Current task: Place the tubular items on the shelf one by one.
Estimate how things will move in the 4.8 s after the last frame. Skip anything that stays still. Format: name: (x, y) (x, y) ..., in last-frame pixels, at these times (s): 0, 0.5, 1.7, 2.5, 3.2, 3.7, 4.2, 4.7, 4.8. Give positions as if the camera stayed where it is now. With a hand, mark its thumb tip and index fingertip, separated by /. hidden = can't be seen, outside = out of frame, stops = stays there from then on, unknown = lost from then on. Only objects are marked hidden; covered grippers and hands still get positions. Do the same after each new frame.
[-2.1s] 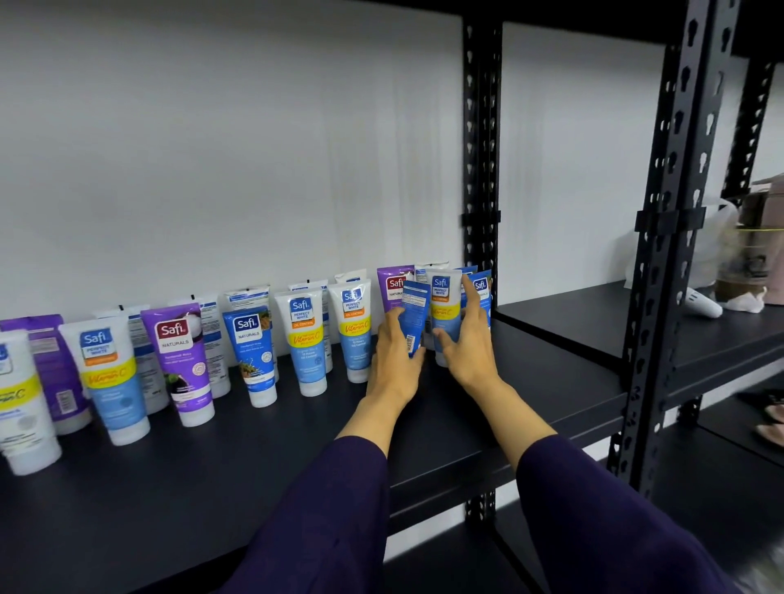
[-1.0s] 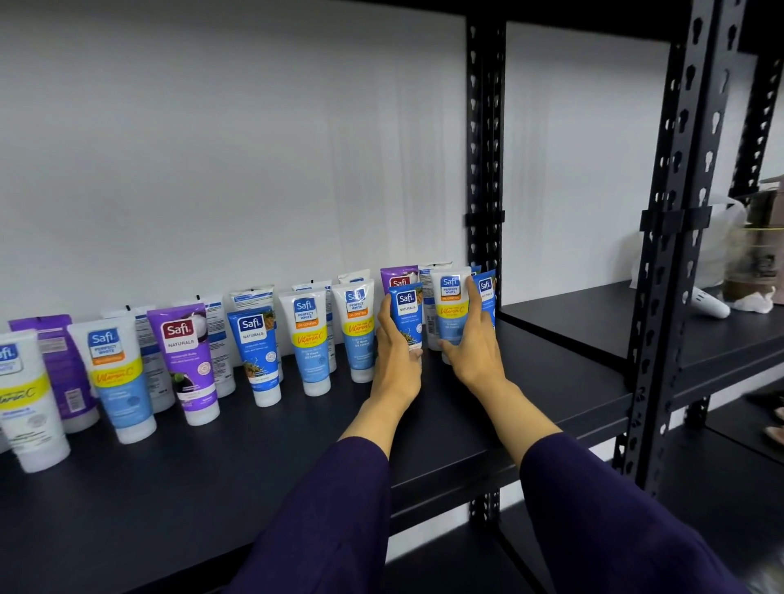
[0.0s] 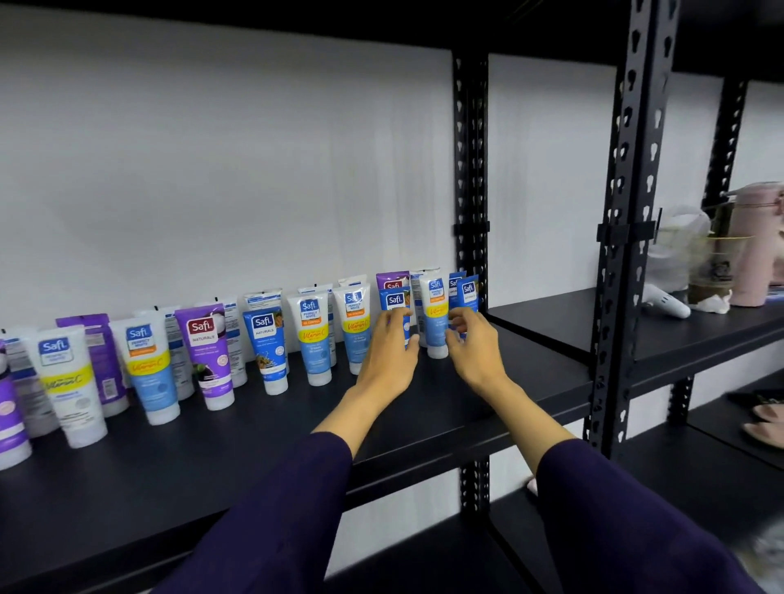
white Safi tube: (233, 340) (233, 340) (233, 340) (233, 340) (233, 340) (233, 340) (233, 340) (230, 323) (231, 322)
left hand: (415, 334)/(411, 307) (417, 256)/(426, 251) (353, 279)/(361, 273) (328, 291)/(331, 289) (322, 289)/(320, 290) (308, 287)/(319, 281) (265, 277)/(275, 273) (207, 298)/(218, 293) (206, 300)/(216, 295)
right hand: (448, 329)/(448, 314) (454, 253)/(450, 248) (432, 270)/(421, 271) (417, 271)/(417, 272) (355, 273)/(350, 268) (352, 278)/(348, 276) (313, 271)/(308, 268) (249, 288)/(246, 286) (252, 291)/(250, 290)

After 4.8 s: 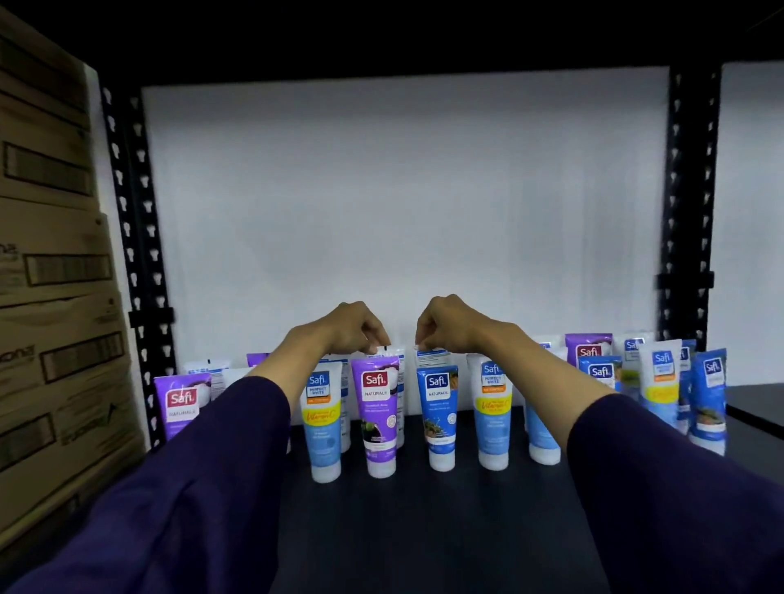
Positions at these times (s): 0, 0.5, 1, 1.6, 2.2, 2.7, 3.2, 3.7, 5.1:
white Safi tube: (208, 370) (208, 370) (208, 370) (208, 370) (208, 370) (208, 370) (208, 370) (208, 370) (211, 412)
purple Safi Naturals tube: (257, 359) (257, 359) (257, 359) (257, 359) (257, 359) (267, 388) (264, 405) (258, 403) (190, 415)
white Safi tube: (343, 402) (343, 402) (343, 402) (343, 402) (343, 402) (323, 359) (315, 356) (321, 357) (322, 359)
white Safi tube: (397, 376) (388, 354) (393, 354) (387, 352) stops
left hand: (375, 349)/(383, 344) (388, 330)/(391, 333) (397, 344)/(391, 348) (377, 349)/(393, 342) (336, 333)/(352, 328) (253, 357)/(270, 352) (276, 341)/(288, 342) (264, 358)/(284, 343) (194, 364)/(213, 359)
right hand: (422, 344)/(419, 342) (432, 334)/(421, 335) (448, 339)/(424, 343) (428, 348)/(427, 343) (388, 328)/(384, 324) (323, 348)/(317, 345) (326, 334)/(309, 337) (324, 351)/(324, 353) (240, 417)/(229, 419)

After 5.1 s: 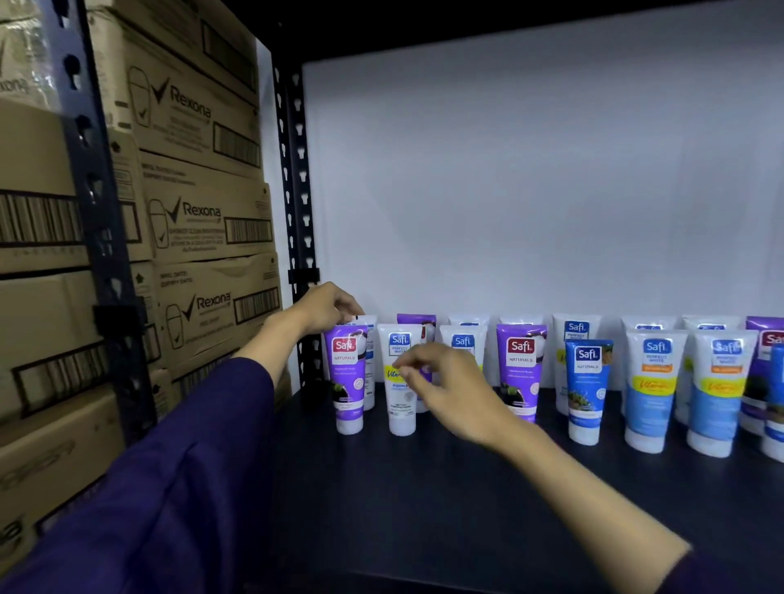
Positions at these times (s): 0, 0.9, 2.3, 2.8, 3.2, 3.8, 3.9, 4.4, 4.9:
purple Safi Naturals tube: (347, 377) (347, 377) (341, 376) (324, 389) (323, 415) stops
white and yellow Safi Vitamin C tube: (398, 378) (398, 378) (398, 373) (405, 384) (403, 413) (414, 410) (414, 411) (425, 411) (428, 414)
left hand: (345, 319)/(359, 316) (349, 319)/(364, 314) (363, 396)/(329, 339) (350, 417)/(311, 350) (346, 456)/(305, 372) (347, 459)/(298, 378) (347, 458)/(299, 378) (350, 460)/(298, 380) (389, 439)/(375, 401)
right hand: (405, 366)/(394, 368) (383, 467)/(378, 457) (386, 405)/(400, 332) (389, 415)/(416, 340) (384, 458)/(413, 363) (400, 472)/(446, 373) (400, 471)/(445, 374) (415, 469)/(460, 377) (470, 442)/(496, 382)

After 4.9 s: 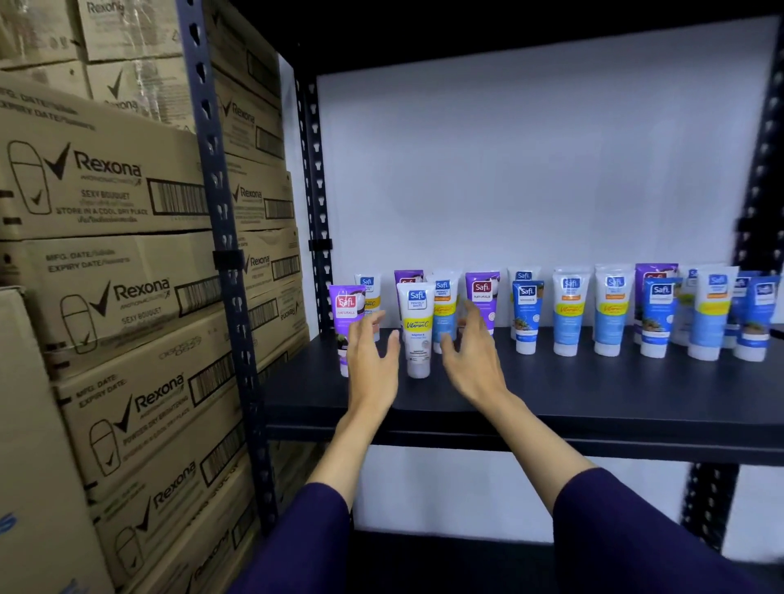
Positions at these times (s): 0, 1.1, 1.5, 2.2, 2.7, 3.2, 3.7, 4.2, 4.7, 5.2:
light blue and yellow Safi tube: (443, 311) (453, 303) (475, 317) (486, 327) stops
purple Safi Naturals tube: (483, 301) (485, 303) (525, 311) (413, 328) (387, 333) (377, 324) (382, 325) (391, 323) (387, 324) (386, 330)
left hand: (396, 331)/(386, 310) (460, 329)/(437, 287) (484, 349)/(460, 294) (359, 354)/(339, 316) (361, 354)/(331, 306) (358, 354)/(326, 309) (359, 356)/(325, 311) (359, 358)/(324, 312) (360, 359)/(327, 310) (399, 352)/(383, 326)
right hand: (445, 333)/(461, 300) (473, 334)/(494, 278) (508, 345)/(539, 281) (405, 371)/(423, 295) (379, 370)/(392, 310) (371, 362)/(379, 308) (377, 361)/(387, 308) (384, 360)/(396, 306) (380, 361)/(390, 306) (455, 341)/(467, 308)

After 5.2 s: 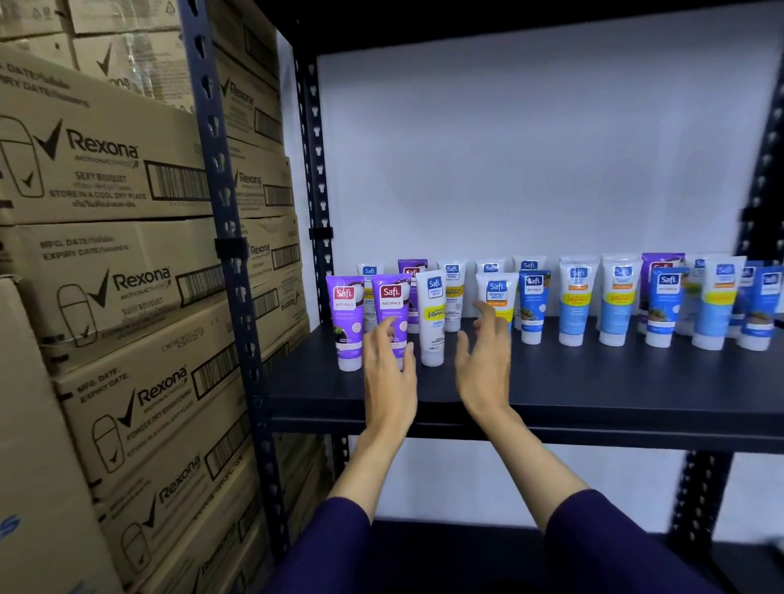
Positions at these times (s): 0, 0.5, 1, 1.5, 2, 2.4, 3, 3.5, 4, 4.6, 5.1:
white and yellow Safi Vitamin C tube: (431, 317) (433, 310) (447, 312) stops
light blue and yellow Safi tube: (497, 306) (497, 317) (509, 316) (516, 317) stops
dark blue Safi Naturals tube: (533, 306) (533, 306) (533, 306) (533, 306) (533, 306) (536, 297) (568, 304) (484, 325) (483, 335) (507, 336) (628, 341)
light blue and yellow Safi tube: (575, 303) (575, 303) (575, 303) (575, 303) (575, 303) (577, 300) (616, 300) (573, 317) (551, 320) stops
left hand: (408, 343)/(391, 316) (456, 355)/(426, 299) (455, 357)/(431, 292) (496, 350)/(478, 314) (581, 333)/(550, 288) (556, 319)/(532, 276) (577, 330)/(557, 278) (498, 353)/(473, 298) (491, 362)/(467, 301) (522, 379)/(503, 352) (576, 382)/(563, 380)
right hand: (463, 332)/(476, 298) (477, 352)/(520, 301) (496, 354)/(537, 294) (542, 343)/(578, 303) (591, 335)/(621, 292) (565, 326)/(599, 273) (597, 325)/(650, 265) (558, 352)/(603, 281) (546, 355)/(566, 294) (502, 340)/(515, 316) (621, 338)/(642, 304)

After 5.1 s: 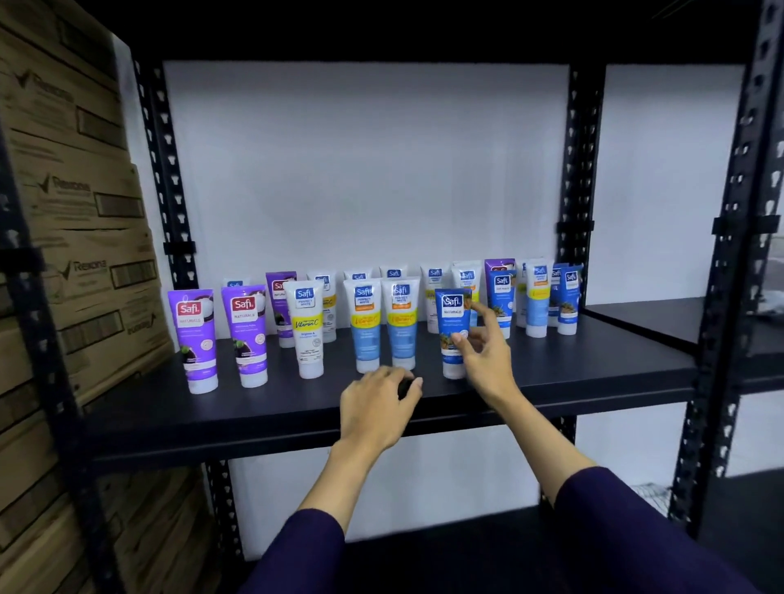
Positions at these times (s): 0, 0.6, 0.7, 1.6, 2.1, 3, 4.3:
dark blue Safi Naturals tube: (454, 333) (446, 324) stops
light blue and yellow Safi tube: (468, 284) (468, 284) (468, 284) (468, 284) (471, 292) (487, 300) (366, 329)
dark blue Safi Naturals tube: (501, 301) (501, 301) (501, 301) (501, 301) (504, 300) (516, 300) (480, 320)
left hand: (418, 375)/(412, 375) (414, 373)/(413, 368) (415, 373)/(413, 368) (506, 335)/(498, 313) (484, 317)/(459, 282) (493, 319)/(475, 270) (377, 355)/(344, 308)
right hand: (454, 332)/(469, 301) (436, 351)/(453, 335) (433, 350)/(450, 337) (522, 331)/(529, 310) (497, 326)/(514, 282) (499, 332)/(532, 273) (474, 346)/(504, 308)

